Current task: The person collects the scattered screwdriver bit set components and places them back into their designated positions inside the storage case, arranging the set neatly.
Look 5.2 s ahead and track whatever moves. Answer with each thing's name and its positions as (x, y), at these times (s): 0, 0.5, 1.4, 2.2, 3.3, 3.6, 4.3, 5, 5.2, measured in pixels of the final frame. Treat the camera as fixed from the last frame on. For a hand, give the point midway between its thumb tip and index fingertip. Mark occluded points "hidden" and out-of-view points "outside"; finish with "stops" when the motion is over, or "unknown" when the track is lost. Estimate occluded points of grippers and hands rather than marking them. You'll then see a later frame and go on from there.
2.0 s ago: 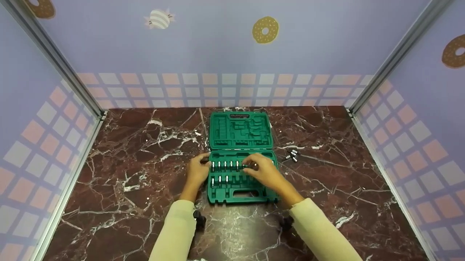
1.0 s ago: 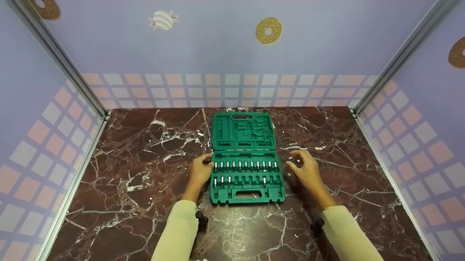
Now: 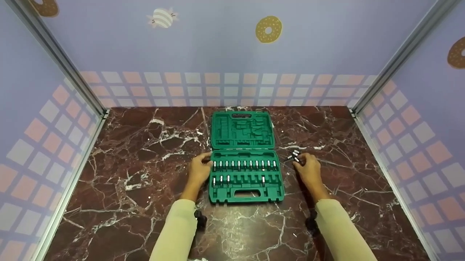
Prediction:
small chrome bit socket: (296, 159) (297, 159) (291, 160) (265, 168) (236, 178) stops
right hand: (294, 158) (295, 157) (288, 158) (260, 165) (233, 174) (231, 174) (231, 172) stops

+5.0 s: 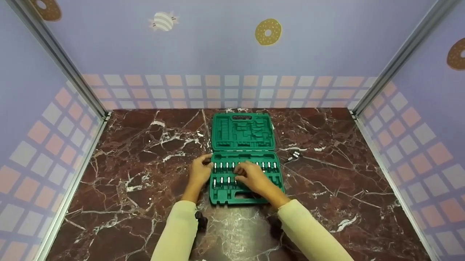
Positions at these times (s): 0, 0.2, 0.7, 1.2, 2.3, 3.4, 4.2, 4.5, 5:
small chrome bit socket: (290, 159) (290, 159) (290, 159) hidden (289, 159) (290, 162) (279, 167) (273, 170) (260, 172)
right hand: (232, 173) (235, 172) (256, 167) (280, 160) (285, 156) (285, 160) (275, 164) (269, 167) (255, 169)

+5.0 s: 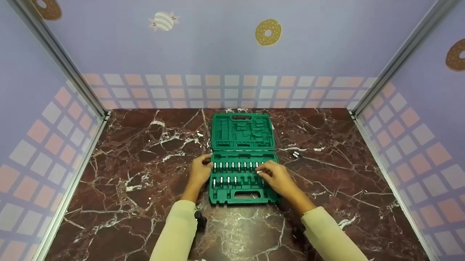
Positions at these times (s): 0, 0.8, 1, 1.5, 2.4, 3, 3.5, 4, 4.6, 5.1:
small chrome bit socket: (259, 172) (245, 178) (244, 179) stops
right hand: (254, 169) (242, 176) (239, 177) (237, 176) (238, 173) (239, 173) (245, 170) (264, 163) (291, 153) (298, 150)

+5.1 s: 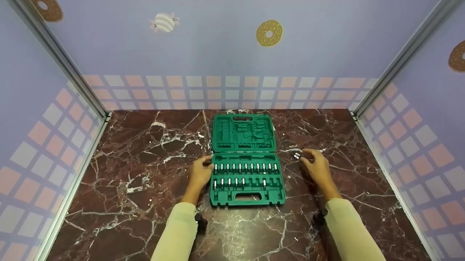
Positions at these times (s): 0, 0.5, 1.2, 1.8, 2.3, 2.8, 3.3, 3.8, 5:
small chrome bit socket: (298, 154) (298, 154) (299, 154) (299, 153) (301, 153) (300, 155) (296, 160) (288, 165) (257, 175)
right hand: (299, 151) (298, 149) (296, 151) (297, 152) (298, 151) (297, 152) (292, 157) (284, 161) (254, 173)

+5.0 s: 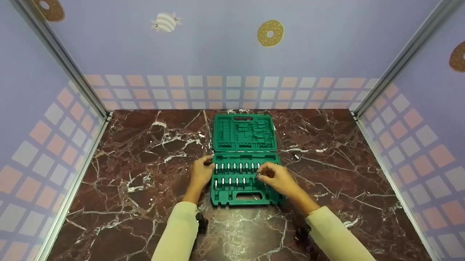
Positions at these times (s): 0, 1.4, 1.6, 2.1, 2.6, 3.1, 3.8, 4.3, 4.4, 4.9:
small chrome bit socket: (258, 175) (251, 180) stops
right hand: (254, 173) (247, 176) (247, 174) (247, 174) (247, 174) (249, 174) (270, 163) (290, 156) (292, 155) (295, 154)

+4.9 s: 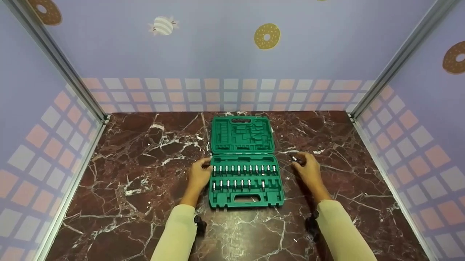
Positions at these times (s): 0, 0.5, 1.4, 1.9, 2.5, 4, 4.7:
small chrome bit socket: (294, 158) (294, 158) (295, 159) (294, 163) (287, 167) (260, 179) (256, 181)
right hand: (292, 155) (291, 155) (291, 157) (290, 159) (282, 163) (256, 177) (252, 178)

